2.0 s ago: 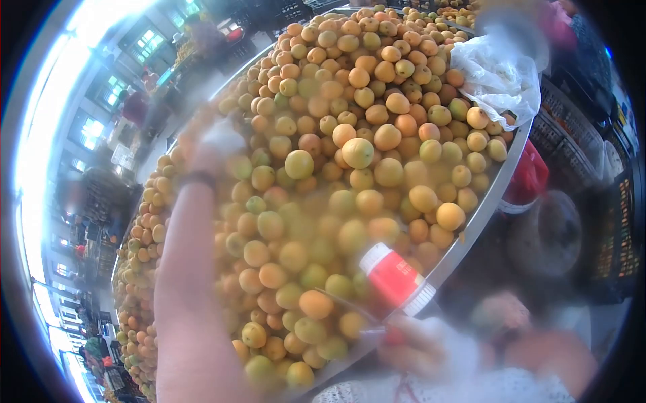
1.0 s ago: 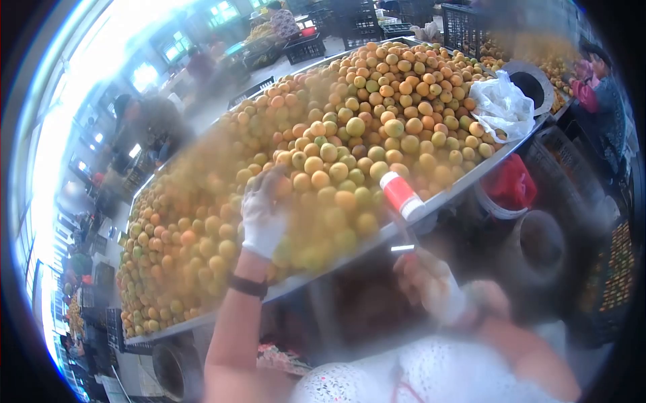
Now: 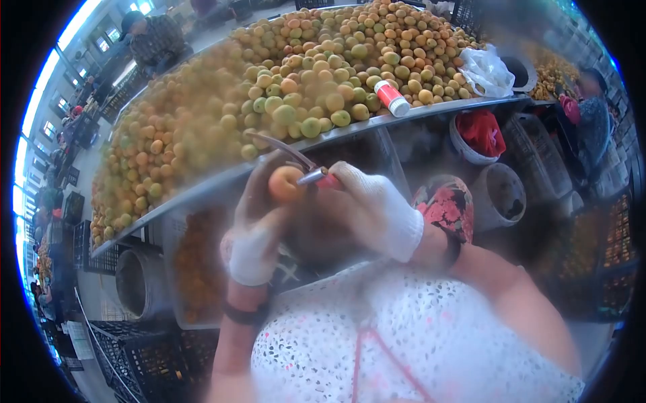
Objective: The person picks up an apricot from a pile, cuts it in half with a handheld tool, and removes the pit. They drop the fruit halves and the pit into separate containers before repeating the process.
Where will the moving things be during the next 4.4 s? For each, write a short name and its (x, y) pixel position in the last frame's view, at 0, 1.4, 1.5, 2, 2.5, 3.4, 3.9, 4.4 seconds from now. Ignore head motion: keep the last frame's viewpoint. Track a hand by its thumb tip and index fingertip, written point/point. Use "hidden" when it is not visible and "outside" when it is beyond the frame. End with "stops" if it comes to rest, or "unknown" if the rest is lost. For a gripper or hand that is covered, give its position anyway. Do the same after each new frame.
red-handled curved pitting knife: (314, 174) (329, 170) (328, 176) (327, 169) (330, 164) (320, 115) (284, 131) (305, 127)
orange apricot: (287, 183) (293, 161) (296, 161) (304, 142) (318, 144) (311, 165) (281, 169) (297, 171)
left hand: (292, 208)/(284, 156) (302, 173)/(297, 137) (305, 175)/(296, 138) (282, 140)/(316, 133) (306, 136)/(322, 143) (308, 192)/(282, 149) (268, 172)/(282, 149) (280, 166)/(301, 162)
right hand: (321, 196)/(331, 189) (338, 191)/(347, 183) (339, 196)/(349, 189) (334, 194)/(343, 184) (341, 186)/(346, 176) (329, 149)/(318, 136) (288, 154)/(282, 145) (297, 145)/(294, 146)

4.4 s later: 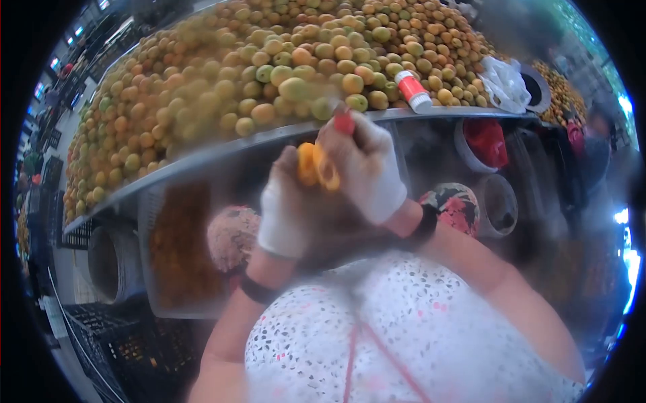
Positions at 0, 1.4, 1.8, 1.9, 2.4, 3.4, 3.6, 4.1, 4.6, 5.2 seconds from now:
red-handled curved pitting knife: (341, 114) (457, 133) (491, 193) (491, 195) (393, 195) (314, 229) (300, 234) (431, 185) (399, 148) (392, 124)
orange apricot: (317, 166) (343, 194) (351, 200) (347, 198) (322, 225) (246, 284) hidden hidden hidden hidden
left hand: (293, 155)/(319, 153) (345, 208)/(352, 159) (363, 212)/(351, 152) (356, 210)/(348, 152) (335, 244)/(338, 178) (268, 305)/(249, 269) (273, 253)/(259, 229) (183, 199)/(184, 193) (218, 80)/(215, 65) (318, 40)/(324, 44)
right hand: (328, 135)/(322, 135) (434, 160)/(427, 153) (430, 172)/(419, 176) (428, 180)/(414, 175) (445, 158)/(430, 193) (326, 169)/(309, 186) (303, 201)/(289, 220) (381, 157)/(364, 184) (373, 159)/(372, 158) (389, 137)/(386, 135)

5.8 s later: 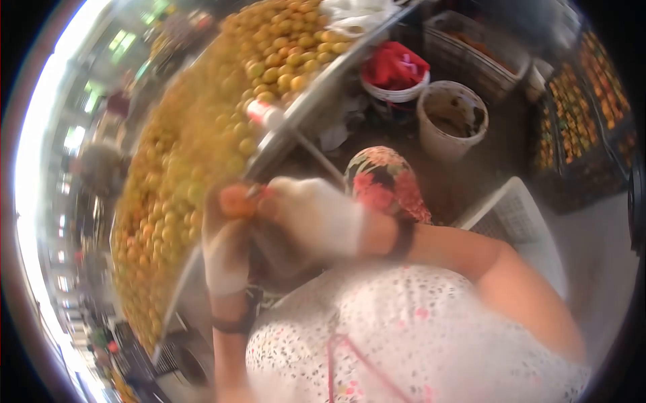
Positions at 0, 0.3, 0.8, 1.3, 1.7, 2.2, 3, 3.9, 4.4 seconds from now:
red-handled curved pitting knife: (257, 191) (245, 215) (233, 218) (204, 242) (204, 246) (205, 236) (181, 235) (173, 284) (174, 226)
red-blushed apricot: (237, 200) (228, 227) (221, 228) (183, 246) (171, 261) (173, 245) (182, 243) (192, 255) (198, 262)
left hand: (241, 220)/(233, 178) (239, 251)/(225, 201) (233, 255)/(210, 210) (187, 259)/(179, 226) (167, 269)/(169, 242) (157, 254)/(177, 234) (165, 255)/(195, 232) (200, 262)/(214, 244) (182, 268)/(200, 250)
right hand: (256, 209)/(259, 210) (257, 238)/(267, 228) (233, 243)/(249, 232) (210, 252)/(220, 254) (224, 266)/(233, 253) (222, 257)/(230, 246) (221, 256)/(227, 245) (181, 290)/(179, 275) (183, 253)/(186, 243)

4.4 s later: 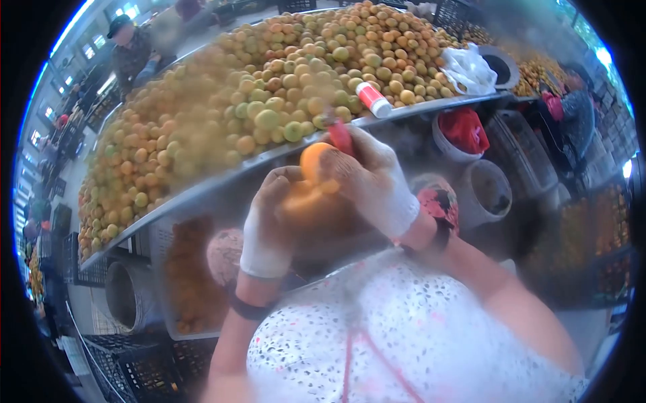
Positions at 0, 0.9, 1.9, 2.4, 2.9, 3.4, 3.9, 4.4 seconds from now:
red-handled curved pitting knife: (333, 125) (311, 140) (319, 137) (336, 147) (335, 140) (331, 137) (299, 159) (302, 185)
red-blushed apricot: (314, 179) (307, 179) (247, 221) hidden hidden hidden hidden hidden
yellow-orange apricot: hidden hidden hidden hidden hidden (175, 124) (275, 169) (282, 189)
left hand: (279, 175)/(305, 169) (299, 171)/(318, 165) (242, 211)/(245, 197) (139, 245)/(136, 241) (170, 125)/(164, 117) (172, 115)/(178, 115) (283, 179)/(279, 149) (306, 208)/(290, 163)
right hand: (322, 157)/(324, 150) (318, 163)/(327, 152) (326, 176)/(326, 170) (341, 171)/(347, 169) (338, 156)/(342, 154) (336, 151)/(335, 151) (311, 173)/(313, 175) (314, 209)/(325, 200)

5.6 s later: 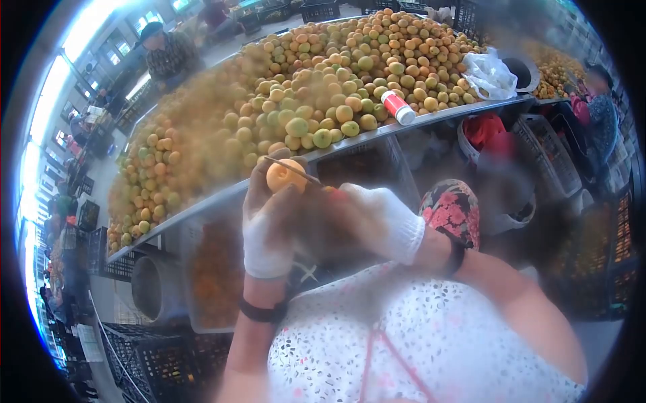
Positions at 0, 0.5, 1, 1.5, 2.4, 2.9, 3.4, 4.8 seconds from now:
red-handled curved pitting knife: (321, 185) (329, 181) (335, 177) (327, 185) (325, 167) (324, 157) hidden (330, 175)
yellow-orange apricot: (286, 176) (284, 166) (288, 156) (283, 166) (305, 160) (315, 154) (313, 170) (316, 174)
left hand: (289, 186)/(286, 153) (295, 170)/(286, 143) (307, 168)/(286, 138) (296, 178)/(279, 143) (279, 156)/(318, 149) (305, 159)/(316, 146) (306, 164)/(318, 158) (307, 163)/(333, 173)
right hand: (332, 207)/(336, 206) (337, 208)/(341, 201) (340, 200)/(342, 194) (337, 207)/(345, 201) (339, 200)/(343, 190) (345, 197)/(351, 190) (348, 207)/(353, 201) (355, 206)/(354, 201)

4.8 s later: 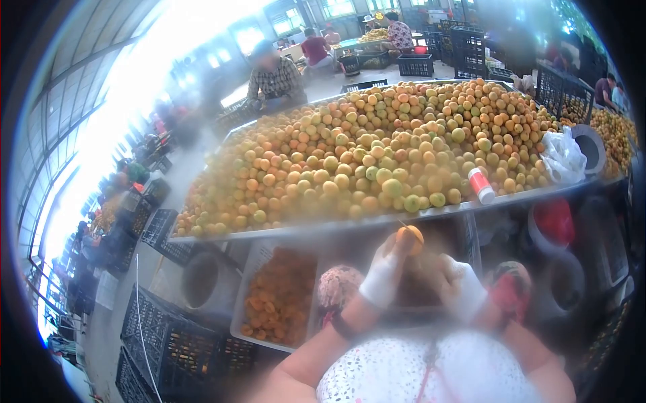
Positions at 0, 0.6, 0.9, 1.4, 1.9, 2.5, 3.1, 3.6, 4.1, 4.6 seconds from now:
red-handled curved pitting knife: (418, 242) (420, 243) (420, 243) (423, 244) (424, 246) (425, 247) (426, 248) (431, 254) stops
yellow-orange apricot: (409, 240) (411, 243) (413, 245) (416, 246) (418, 247) (418, 247) (418, 246) (417, 238) (417, 231) (421, 227)
left hand: (406, 230)/(421, 242) (409, 234)/(420, 243) (411, 235)/(420, 246) (414, 235)/(424, 246) (417, 236)/(426, 247) (417, 237)/(425, 246) (414, 238)/(422, 244) (416, 245)/(419, 233) (417, 243)/(417, 218) (417, 231)/(428, 221)

